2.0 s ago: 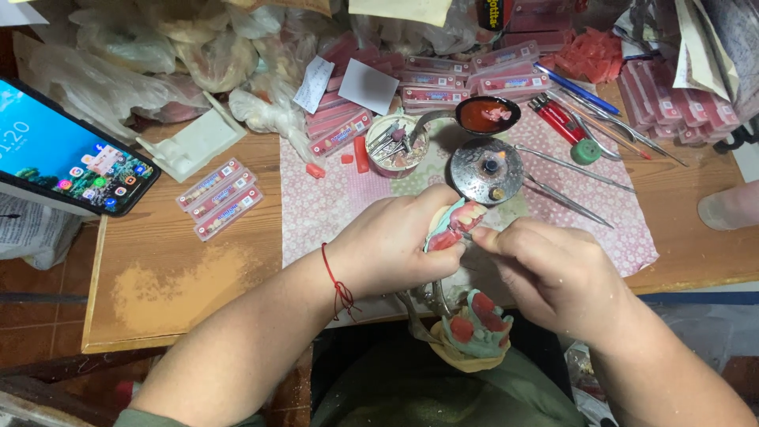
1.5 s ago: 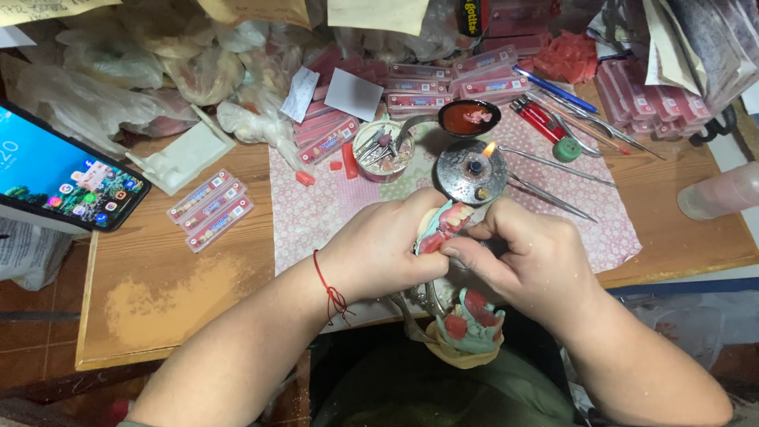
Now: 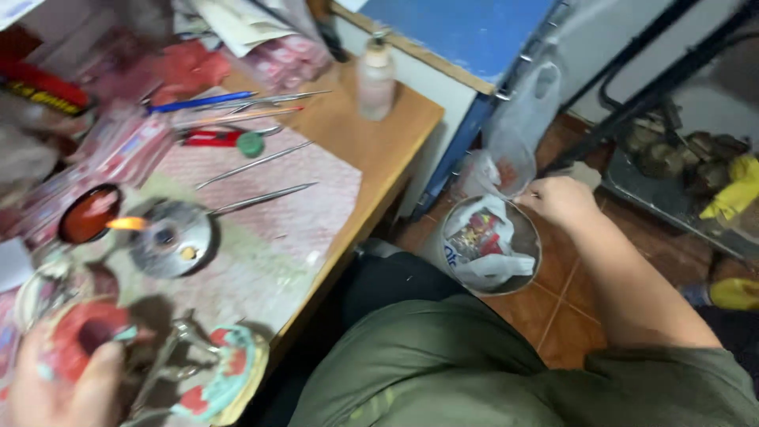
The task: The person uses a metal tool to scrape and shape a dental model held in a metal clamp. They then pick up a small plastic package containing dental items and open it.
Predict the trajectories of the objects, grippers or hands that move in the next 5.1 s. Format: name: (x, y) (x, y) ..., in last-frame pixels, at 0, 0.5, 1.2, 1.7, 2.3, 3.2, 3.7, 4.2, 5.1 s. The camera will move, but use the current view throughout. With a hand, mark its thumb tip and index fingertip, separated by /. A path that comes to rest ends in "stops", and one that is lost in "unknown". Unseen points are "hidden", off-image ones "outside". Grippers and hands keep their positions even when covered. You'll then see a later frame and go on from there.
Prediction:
dental model in metal articulator clamp: (154, 362) (151, 354) (167, 384) (177, 386) (175, 386) (181, 390) (207, 361) (213, 351) (205, 369)
metal scraping tool: (528, 196) (520, 207) (475, 199) (308, 161) (337, 157) stops
left hand: (120, 346)/(102, 309) (116, 349)/(130, 334) (149, 388)/(133, 329) (152, 398)/(120, 340) outside/(67, 379) outside/(99, 406) outside/(113, 385) outside/(127, 362) outside/(108, 393)
right hand: (512, 200)/(525, 202) (504, 213)/(535, 220) (484, 212)/(487, 213) (320, 166)/(315, 161) (248, 417)/(149, 321) (227, 418)/(164, 347) (258, 368)/(189, 309) (252, 353)/(196, 298) (252, 368)/(193, 314)

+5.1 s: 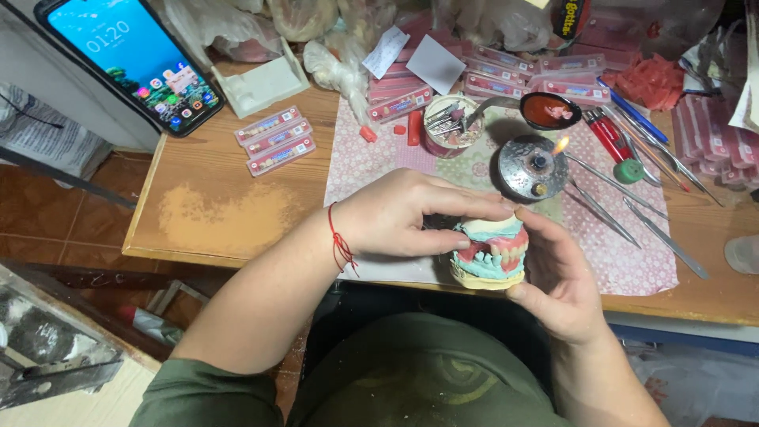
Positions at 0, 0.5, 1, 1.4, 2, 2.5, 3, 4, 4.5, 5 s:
dental model in metal articulator clamp: (489, 251) (487, 248) (477, 235) (463, 228) stops
small pink plastic teeth package: hidden hidden hidden hidden hidden hidden (583, 61) (617, 56) (578, 65) (584, 59)
left hand: (467, 243)/(507, 211) (471, 240)/(507, 213) (456, 213)/(488, 181) (432, 200)/(453, 159) (274, 185)/(283, 171) (250, 198)/(262, 200) (255, 194)/(257, 196) (263, 186)/(257, 168) stops
right hand: (513, 289)/(524, 218) (502, 295)/(520, 214) (491, 295)/(521, 186) (484, 295)/(510, 192) (455, 363)/(455, 344) (622, 257)/(612, 258) (597, 115)/(609, 76) (630, 74)/(645, 51) (594, 78)/(606, 58) (587, 104)/(599, 88)

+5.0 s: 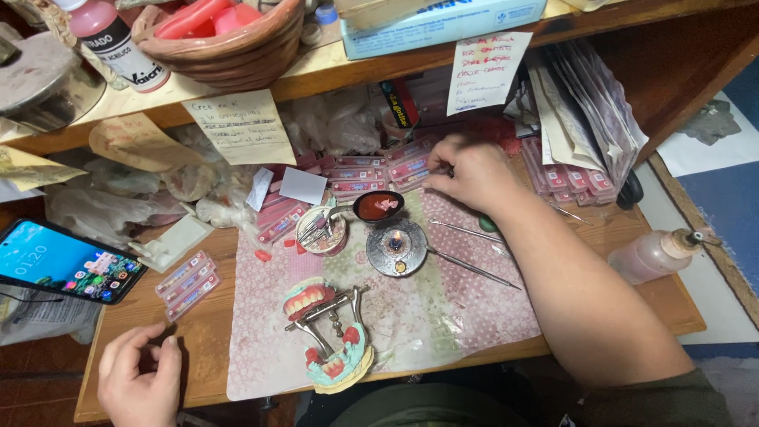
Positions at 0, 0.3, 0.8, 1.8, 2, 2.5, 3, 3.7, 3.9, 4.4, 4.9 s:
small pink plastic teeth package: hidden hidden hidden (440, 144) (431, 152) (412, 180) hidden hidden hidden hidden hidden
right hand: (426, 181)/(433, 166) (427, 188)/(428, 160) (434, 185)/(425, 149) (459, 148)/(441, 116) (448, 156)/(435, 133) (433, 191)/(425, 182) (428, 173)/(419, 152) (427, 179)/(425, 168) (424, 182)/(432, 171) (436, 161)/(432, 139) (431, 177)/(418, 147)

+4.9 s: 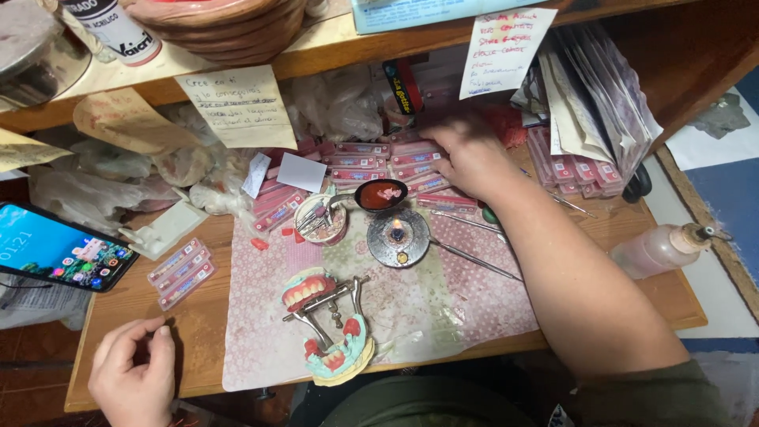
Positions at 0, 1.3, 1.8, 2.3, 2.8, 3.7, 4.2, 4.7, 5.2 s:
small pink plastic teeth package: hidden hidden hidden (383, 264) (212, 306) (213, 304) (206, 305) (200, 301) (200, 301)
small pink plastic teeth package: (428, 185) (428, 185) (428, 185) (436, 190) (443, 195) (452, 180) (467, 206) (278, 366) (191, 354)
left hand: (159, 328)/(159, 322) (161, 331)/(163, 327) (162, 330)/(163, 326) (286, 350)/(252, 302) (212, 331)/(191, 312) (210, 327)/(191, 306) (207, 328)/(182, 305) outside/(209, 392) (176, 387)/(158, 370)
right hand: (435, 166)/(422, 134) (443, 134)/(427, 120) (452, 115)/(446, 102) (415, 264)/(405, 236) (468, 190)/(456, 179) (481, 184)/(471, 164) (497, 215)/(502, 197) (303, 373)/(294, 348) (432, 289)/(436, 267)

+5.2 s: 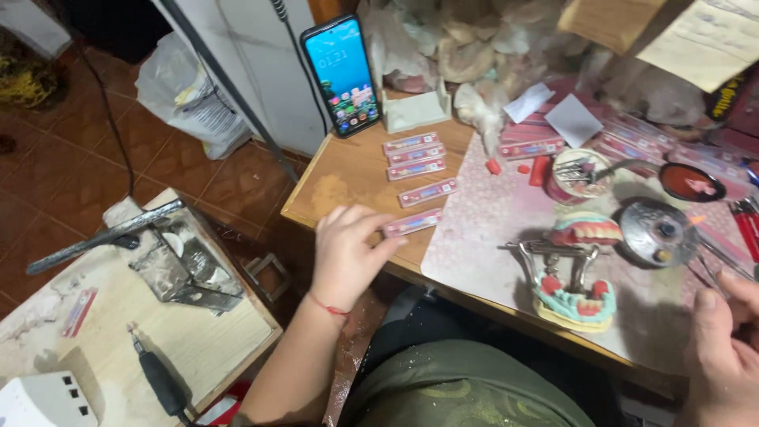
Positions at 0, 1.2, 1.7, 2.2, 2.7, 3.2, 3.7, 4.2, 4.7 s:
small pink plastic teeth package: (416, 168) (346, 207) (96, 318) (105, 299) stops
small pink plastic teeth package: (427, 192) (427, 192) (427, 192) (427, 192) (427, 192) (427, 192) (398, 170) stops
small pink plastic teeth package: (412, 223) (436, 198) (436, 198) (436, 198) (440, 199) (415, 203) (425, 198) (423, 204) (417, 207)
left hand: (408, 241)/(396, 220) (326, 231)/(320, 208) (89, 339)/(87, 334) (41, 338)/(72, 357) (423, 232)/(428, 170) (413, 214)/(415, 191) (381, 192)/(376, 166) (415, 217)/(411, 194) (415, 223)/(411, 189)

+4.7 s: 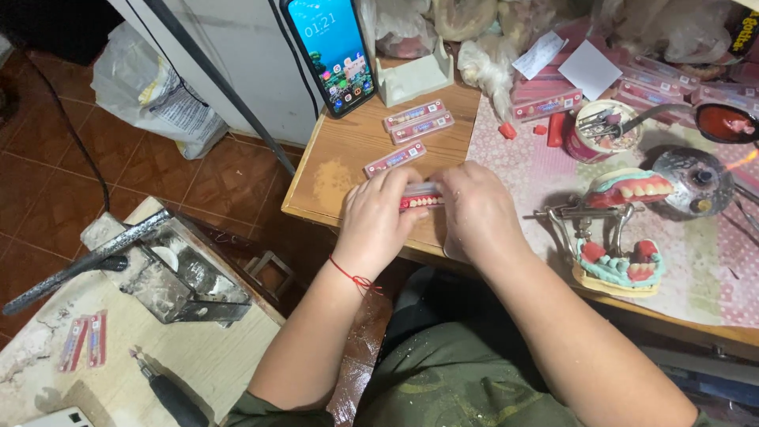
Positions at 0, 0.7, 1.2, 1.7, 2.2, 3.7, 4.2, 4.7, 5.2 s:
small pink plastic teeth package: (422, 196) (429, 194) (427, 198) (424, 199) (425, 200) (439, 197) (437, 200) (439, 198) (432, 199)
left hand: (427, 215)/(420, 179) (425, 215)/(417, 180) (425, 213)/(419, 184) (425, 212)/(419, 183) (427, 216)/(417, 185) (430, 196)/(423, 204) (428, 196)/(423, 206) (428, 191)/(420, 202) (421, 196)/(431, 193)
right hand: (442, 187)/(438, 181) (452, 203)/(443, 184) (451, 204)/(443, 191) (453, 204)/(447, 194) (453, 197)/(440, 186) stops

